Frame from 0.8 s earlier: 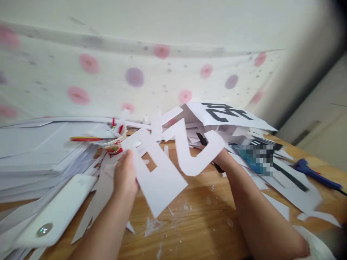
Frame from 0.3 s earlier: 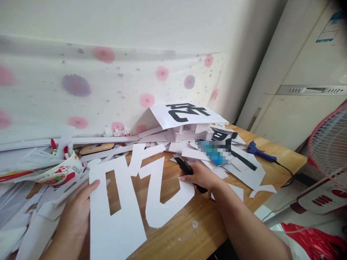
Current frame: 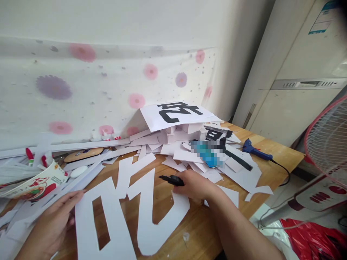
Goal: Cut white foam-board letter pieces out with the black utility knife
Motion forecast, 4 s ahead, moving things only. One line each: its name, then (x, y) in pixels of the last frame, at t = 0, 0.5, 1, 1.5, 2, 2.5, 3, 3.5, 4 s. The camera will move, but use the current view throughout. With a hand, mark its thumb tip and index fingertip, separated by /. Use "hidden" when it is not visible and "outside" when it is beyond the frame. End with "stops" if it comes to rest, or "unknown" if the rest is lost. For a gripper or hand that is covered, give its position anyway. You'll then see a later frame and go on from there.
white foam-board character cutout: (120, 209) (131, 207) (133, 216) (135, 219) (134, 215) (138, 223) (138, 219) (135, 216) (136, 215)
black utility knife: (177, 181) (179, 172) (174, 186) (170, 200) (188, 179) outside (135, 237) (127, 242) (123, 249)
left hand: (84, 193)/(87, 194) (91, 200)/(94, 200) (113, 216)/(113, 197) (107, 211)/(108, 204) (116, 211)/(120, 194) (127, 255)/(136, 200) (124, 257)/(137, 200) (125, 258)/(137, 200) (125, 254)/(138, 200)
right hand: (175, 191)/(177, 190) (175, 177)/(171, 166) (167, 185)/(171, 155) (169, 190)/(163, 177) (189, 172)/(169, 166) outside/(131, 240) (121, 256)/(125, 239) outside/(111, 256) outside

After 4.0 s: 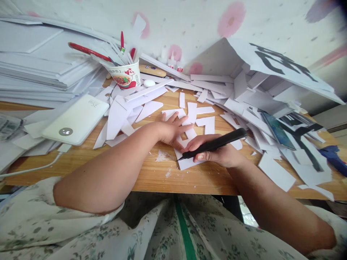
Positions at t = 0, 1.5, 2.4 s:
black utility knife: (216, 143) (252, 145) (214, 143)
right hand: (196, 160)/(190, 151) (268, 131)/(257, 141) (211, 131)/(207, 144)

